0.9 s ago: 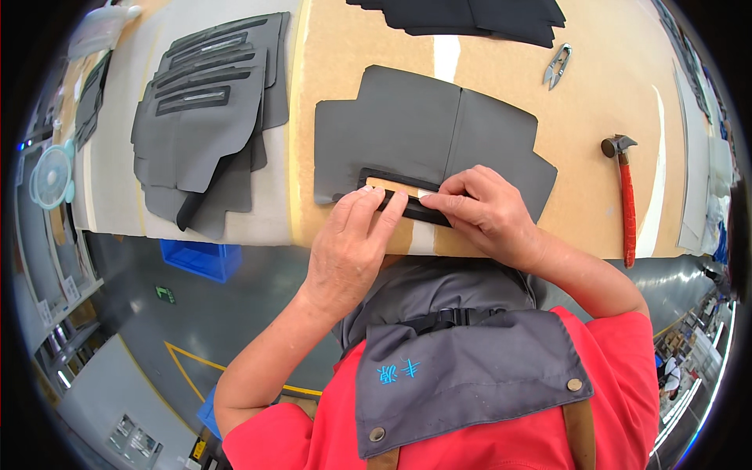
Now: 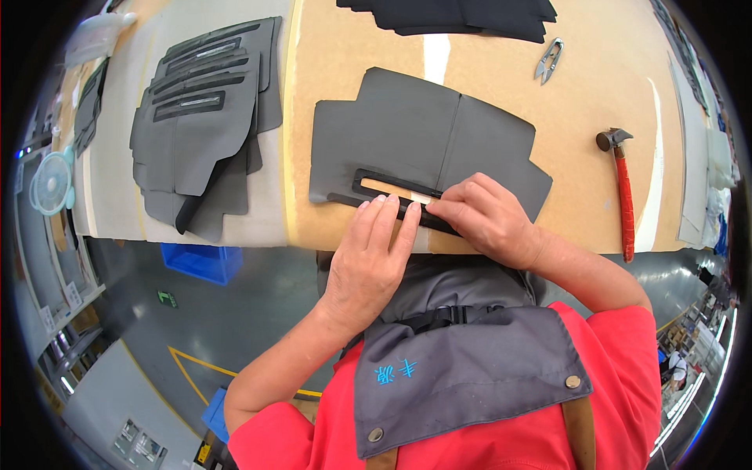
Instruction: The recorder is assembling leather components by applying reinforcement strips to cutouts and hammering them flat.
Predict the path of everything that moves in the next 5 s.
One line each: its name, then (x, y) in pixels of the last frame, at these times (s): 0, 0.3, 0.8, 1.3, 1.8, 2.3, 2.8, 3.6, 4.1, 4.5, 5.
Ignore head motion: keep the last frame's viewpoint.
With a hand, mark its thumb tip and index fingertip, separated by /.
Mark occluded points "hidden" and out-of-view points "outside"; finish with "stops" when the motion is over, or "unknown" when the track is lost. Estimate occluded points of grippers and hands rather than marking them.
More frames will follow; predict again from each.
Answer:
left hand: (390, 241)/(414, 202) (396, 242)/(420, 206) (401, 249)/(419, 213) (398, 247)/(419, 211) (397, 247)/(422, 211) (396, 248)/(431, 214) (413, 251)/(446, 218) (436, 259)/(461, 226) (439, 259)/(464, 226) (436, 260)/(464, 228) (440, 254)/(468, 221)
right hand: (453, 218)/(437, 204) (462, 225)/(441, 206) (461, 232)/(440, 211) (457, 232)/(440, 213) (463, 236)/(449, 216) (472, 236)/(455, 217) (480, 240)/(465, 223) (497, 237)/(486, 222) (499, 243)/(485, 226) (500, 246)/(485, 228) (522, 233)/(514, 214)

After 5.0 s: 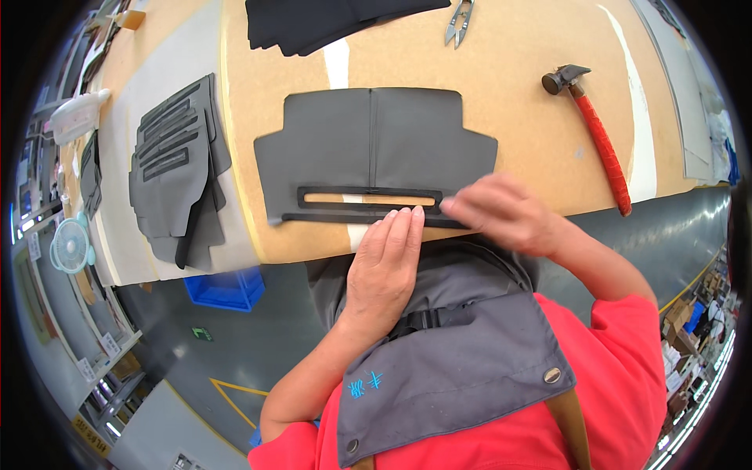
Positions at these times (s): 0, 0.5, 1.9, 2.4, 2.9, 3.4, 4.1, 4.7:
gray slotted leather panel with black reverse: (375, 155) (375, 152) (388, 138) (383, 135) (401, 194) outside outside outside
red-handled hammer: (597, 130) (591, 125) (466, 187) (554, 98) (590, 114) stops
gray slotted leather panel with reinforcement strips: (169, 177) (169, 177) (169, 177) (169, 177) (169, 177) (169, 177) (166, 194) (362, 199)
left hand: (401, 248)/(417, 210) (387, 247)/(393, 216) (392, 239)/(374, 209) (378, 237)/(356, 202) (330, 271)/(337, 255) (227, 5)/(207, 3) (159, 252)/(154, 245) (334, 210)/(318, 183)
right hand: (482, 209)/(461, 192) (573, 130)/(582, 113) (437, 184)/(403, 143) (541, 111)/(547, 72) (488, 247)/(480, 231) outside (197, 199)/(198, 196) (446, 186)/(439, 165)

